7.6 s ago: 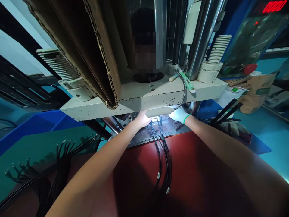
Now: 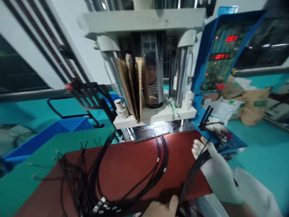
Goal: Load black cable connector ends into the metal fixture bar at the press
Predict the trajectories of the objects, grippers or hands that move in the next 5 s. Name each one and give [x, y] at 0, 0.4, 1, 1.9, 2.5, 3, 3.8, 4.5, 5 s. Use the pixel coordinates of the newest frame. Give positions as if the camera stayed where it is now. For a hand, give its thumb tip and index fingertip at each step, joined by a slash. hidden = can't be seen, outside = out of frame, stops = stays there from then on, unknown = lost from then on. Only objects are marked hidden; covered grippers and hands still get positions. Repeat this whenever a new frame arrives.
long metal fixture bar: [150, 138] [150, 138] [148, 142] [139, 157] [143, 159] [160, 156] [160, 149] stops
bundle of black cables with metal connectors: [197, 166] [184, 161] [183, 171] [187, 182] [192, 193] [185, 194] [179, 206] [181, 194] [180, 195]
left hand: [173, 216]/[175, 201] [168, 188]/[170, 186] [143, 144]/[142, 145] [134, 165]/[131, 167] [139, 161]/[135, 171] [163, 151]/[161, 160] [161, 147]/[158, 155] stops
right hand: [207, 143]/[202, 138] [184, 133]/[180, 132] [173, 145]/[170, 149] [171, 153]/[170, 155] [175, 157]/[172, 163] [164, 166]/[166, 173] [158, 171]/[160, 179] [164, 162]/[164, 161] [158, 162]/[161, 162]

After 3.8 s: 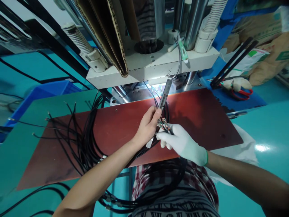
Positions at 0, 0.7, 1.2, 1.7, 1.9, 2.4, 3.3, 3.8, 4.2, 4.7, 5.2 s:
bundle of black cables with metal connectors: [182, 166] [185, 157] [184, 158] [184, 158] [183, 158] [185, 158] [184, 158] [183, 158] [184, 156] stops
right hand: [158, 135]/[161, 142] [166, 125]/[166, 124] [158, 126]/[161, 125] [157, 130]/[161, 138] [159, 129]/[162, 138] [167, 120]/[166, 119] [161, 123]/[168, 130] [159, 124]/[161, 128] [167, 117]/[165, 116] [161, 121]/[166, 125] [176, 121]/[174, 116]

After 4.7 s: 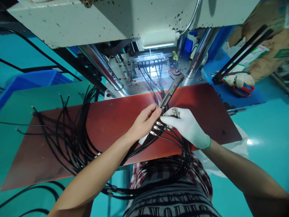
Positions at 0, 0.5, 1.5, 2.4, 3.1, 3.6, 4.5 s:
long metal fixture bar: [162, 108] [162, 109] [163, 113] [162, 114] [164, 114] [163, 114] [161, 114]
left hand: [163, 109]/[156, 118] [164, 109]/[156, 118] [165, 112]/[158, 120] [165, 113]/[160, 120] [166, 116]/[159, 122] [165, 114]/[159, 122] [164, 113]/[159, 121]
right hand: [161, 117]/[166, 122] [177, 117]/[175, 112] [173, 117]/[176, 125] [190, 108]/[181, 116] [171, 115]/[178, 121] [176, 115]/[172, 115] [177, 111]/[175, 115]

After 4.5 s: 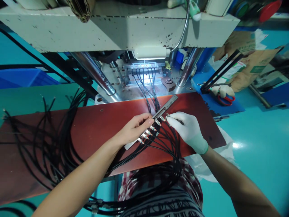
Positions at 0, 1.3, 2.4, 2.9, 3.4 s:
long metal fixture bar: [153, 121] [155, 123] [154, 122] [177, 117] [169, 105]
bundle of black cables with metal connectors: [176, 160] [175, 159] [174, 159] [187, 151] [181, 138]
bundle of black cables with white labels: [153, 104] [153, 104] [153, 104] [154, 125] [147, 120]
left hand: [155, 120]/[150, 127] [158, 125]/[152, 130] [158, 121]/[151, 128] [155, 110]/[166, 108] [142, 111]/[150, 110]
right hand: [168, 119]/[167, 122] [168, 120]/[170, 126] [166, 121]/[165, 118] [197, 116]/[192, 112] [187, 104]/[184, 101]

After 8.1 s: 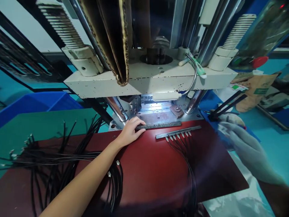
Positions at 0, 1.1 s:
bundle of black cables with metal connectors: [190, 166] [190, 173]
left hand: [145, 129]/[145, 125] [176, 135]/[175, 134]

